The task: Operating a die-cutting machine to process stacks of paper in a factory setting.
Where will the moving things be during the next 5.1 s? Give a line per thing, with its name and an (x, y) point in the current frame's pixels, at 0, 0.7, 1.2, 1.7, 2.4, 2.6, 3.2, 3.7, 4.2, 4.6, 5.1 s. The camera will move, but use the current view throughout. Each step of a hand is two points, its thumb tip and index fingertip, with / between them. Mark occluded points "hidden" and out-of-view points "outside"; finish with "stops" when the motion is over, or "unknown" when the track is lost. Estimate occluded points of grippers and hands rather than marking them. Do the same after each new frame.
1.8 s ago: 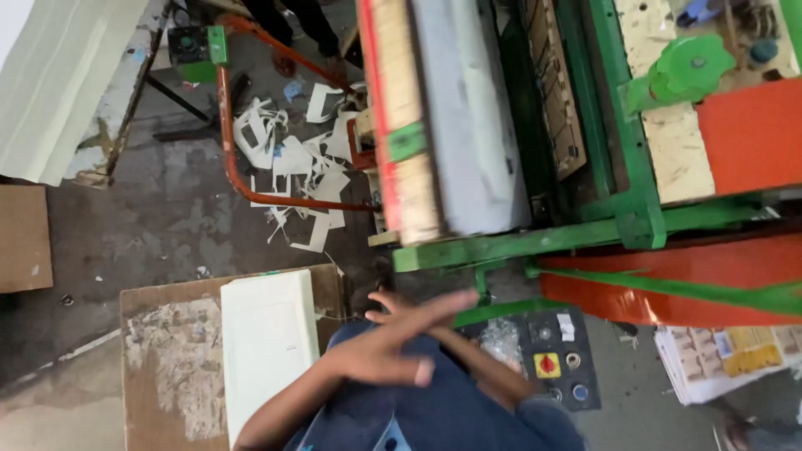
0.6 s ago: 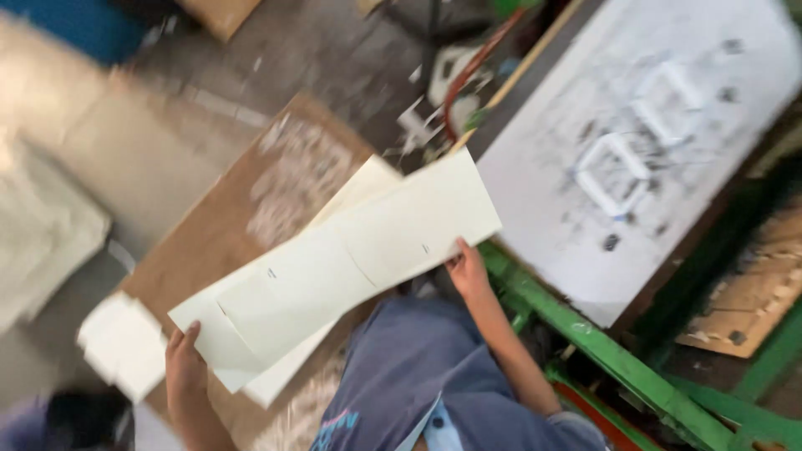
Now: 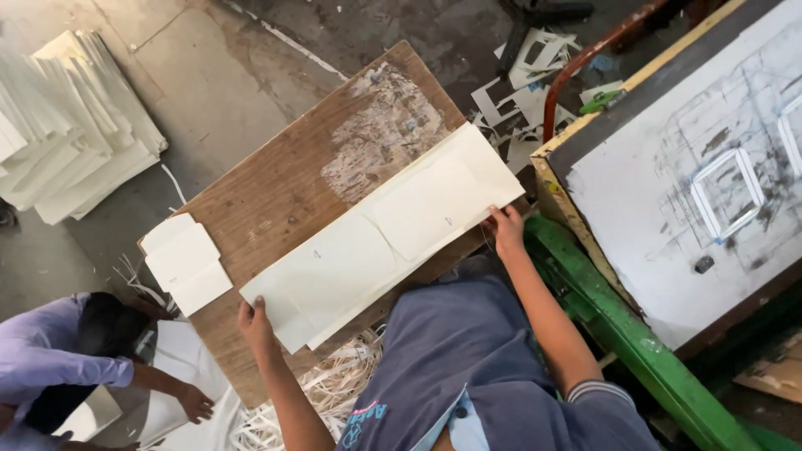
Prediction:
left hand: (260, 297)/(262, 295) (270, 294)/(268, 294) (269, 283)/(273, 289) (273, 310)/(251, 330) (321, 334)/(305, 316) (320, 333)/(297, 320) (321, 332)/(297, 327) (324, 329)/(302, 323) (324, 332)/(300, 325) (325, 335)/(302, 330) (330, 327)/(310, 331)
right hand: (492, 205)/(491, 201) (490, 201)/(498, 201) (479, 173)/(505, 162) (487, 194)/(508, 166) (502, 202)/(509, 167) (504, 201)/(501, 160) (506, 203)/(518, 174) (507, 189)/(517, 180) (508, 200)/(517, 191) (512, 200)/(518, 183) (497, 217)/(521, 194)

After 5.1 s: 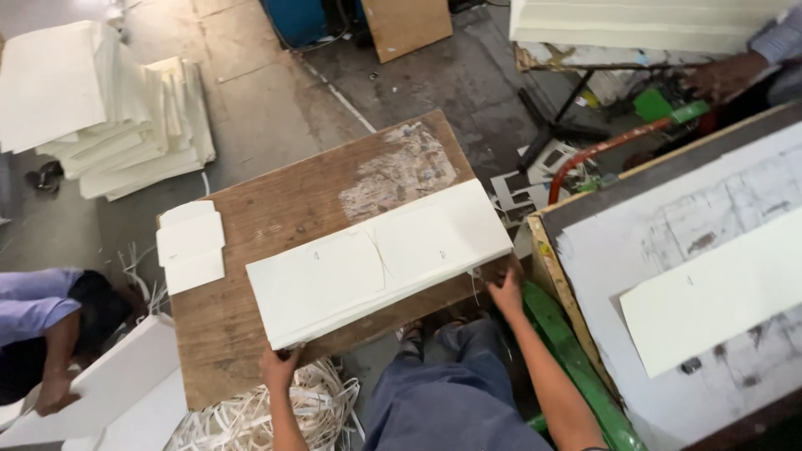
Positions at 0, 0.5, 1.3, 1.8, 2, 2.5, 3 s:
long cream paper sheet: (733, 288) (733, 288) hidden hidden hidden (752, 303) (584, 276)
left hand: (306, 344)/(284, 345) (295, 326)/(282, 327) (400, 278)/(377, 248) (458, 276)/(451, 256) outside (639, 350)/(632, 344) (466, 260)/(476, 261)
right hand: (487, 280)/(513, 263) (488, 409)/(506, 398) (502, 406)/(520, 401) (495, 405)/(513, 400) (495, 410)/(512, 413) (505, 411)/(525, 406) (583, 374)/(542, 366)

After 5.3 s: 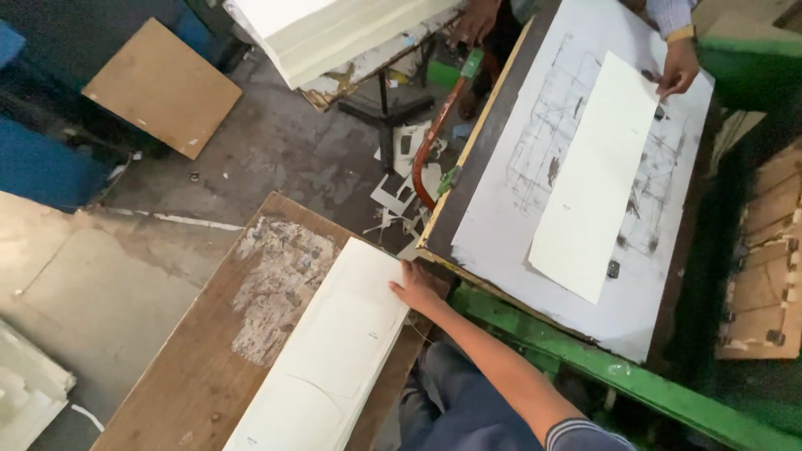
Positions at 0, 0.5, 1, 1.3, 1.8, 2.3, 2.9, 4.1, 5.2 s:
long cream paper sheet: (595, 175) (595, 175) (595, 175) (595, 175) (595, 175) (595, 175) (501, 206) (324, 353) (316, 391)
right hand: (389, 282)/(402, 257) (392, 280)/(406, 249) (485, 379)/(494, 359) (468, 395)/(473, 375) (459, 393)/(462, 370) (471, 400)/(473, 364) (540, 348)/(519, 350) (423, 274)/(425, 264) (412, 297)/(413, 269)

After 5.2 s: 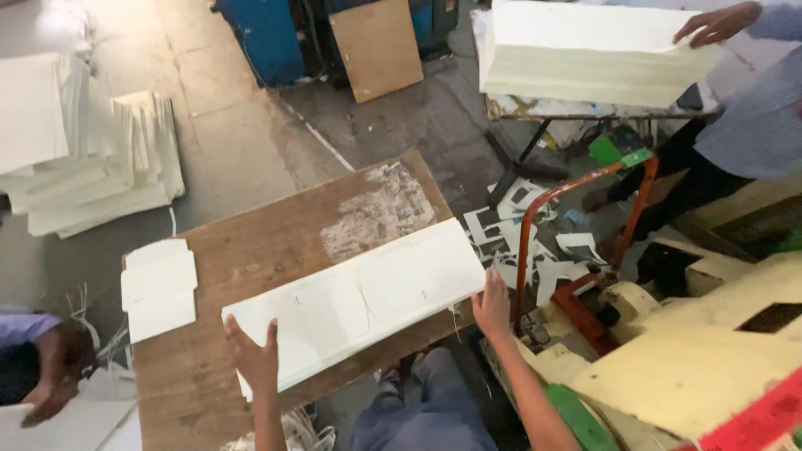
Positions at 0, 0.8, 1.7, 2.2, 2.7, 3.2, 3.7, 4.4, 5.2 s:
long cream paper sheet: (357, 304) (359, 281) (359, 281) (359, 281) (359, 281) (359, 281) hidden hidden hidden
long cream paper sheet: hidden hidden (660, 287) (568, 300) (529, 302) (536, 303) (411, 285) (362, 280) (383, 274)
left hand: (279, 320)/(232, 314) (645, 349)/(647, 323) (525, 290)/(532, 283) (383, 281)/(392, 284) (444, 322)/(440, 330) (449, 305)/(446, 304) (222, 342)/(246, 337) (250, 331)/(251, 328) (251, 332)/(245, 326)
right hand: (472, 289)/(489, 268) (487, 361)/(503, 333) (535, 402)/(532, 388) (572, 324)/(553, 311) (565, 323)/(545, 311) (563, 331)/(547, 321) (456, 314)/(447, 318) (424, 302)/(411, 302) (442, 267)/(448, 245)

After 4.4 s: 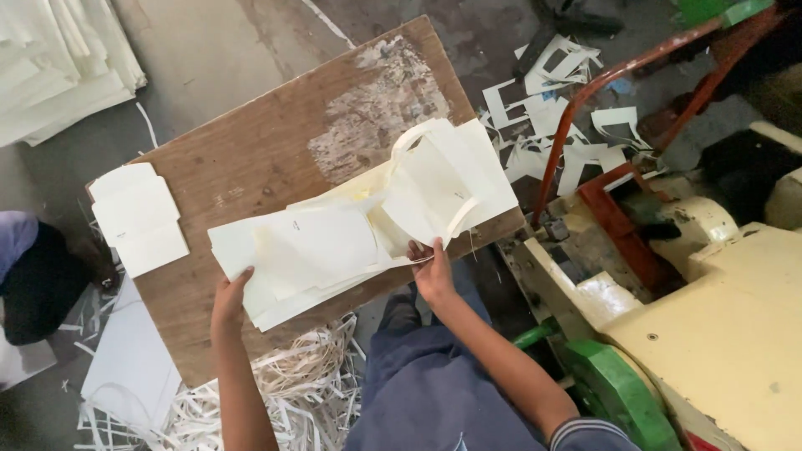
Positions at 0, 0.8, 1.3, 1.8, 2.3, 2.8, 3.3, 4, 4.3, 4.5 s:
long cream paper sheet: (363, 225) (388, 218) (391, 210) (457, 230) (457, 230) hidden hidden hidden hidden hidden
long cream paper sheet: outside outside outside outside outside (423, 199) (379, 214) (361, 206) (364, 216) (364, 216)
left hand: (251, 269)/(253, 264) (254, 267)/(248, 260) (252, 265)/(217, 250) (654, 278)/(645, 262) (551, 226)/(545, 227) (244, 231)/(243, 232) (235, 262)/(232, 266) (246, 254)/(227, 254) (316, 270)/(305, 266) (431, 252)/(430, 243)
right hand: (438, 240)/(424, 238) (461, 201)/(470, 174) (460, 206)/(469, 179) (524, 334)/(531, 316) (612, 332)/(580, 314) (500, 206)/(497, 198) (489, 199)/(483, 202) (493, 200)/(505, 185) (495, 202)/(497, 197) (499, 197)/(500, 194)

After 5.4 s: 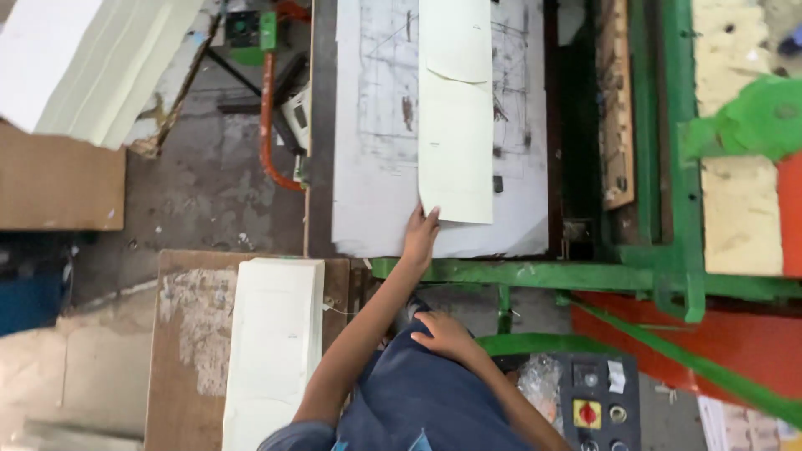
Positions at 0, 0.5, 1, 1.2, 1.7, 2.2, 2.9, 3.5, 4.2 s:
long cream paper sheet: (455, 81) (376, 159) (262, 368) (269, 379) (266, 383) (256, 378) (273, 379) stops
long cream paper sheet: hidden hidden hidden (409, 105) (409, 105) (409, 105) hidden hidden (472, 57)
left hand: (435, 210)/(432, 200) (317, 279)/(320, 269) outside outside outside outside outside (313, 433)/(278, 432) (438, 196)/(441, 196)
right hand: (414, 335)/(418, 313) (438, 284)/(429, 284) (314, 278)/(314, 276) (310, 284)/(314, 287) (316, 286)/(321, 287) (298, 291)/(271, 292) (298, 298)/(265, 292) (313, 283)/(298, 260) (423, 330)/(427, 305)

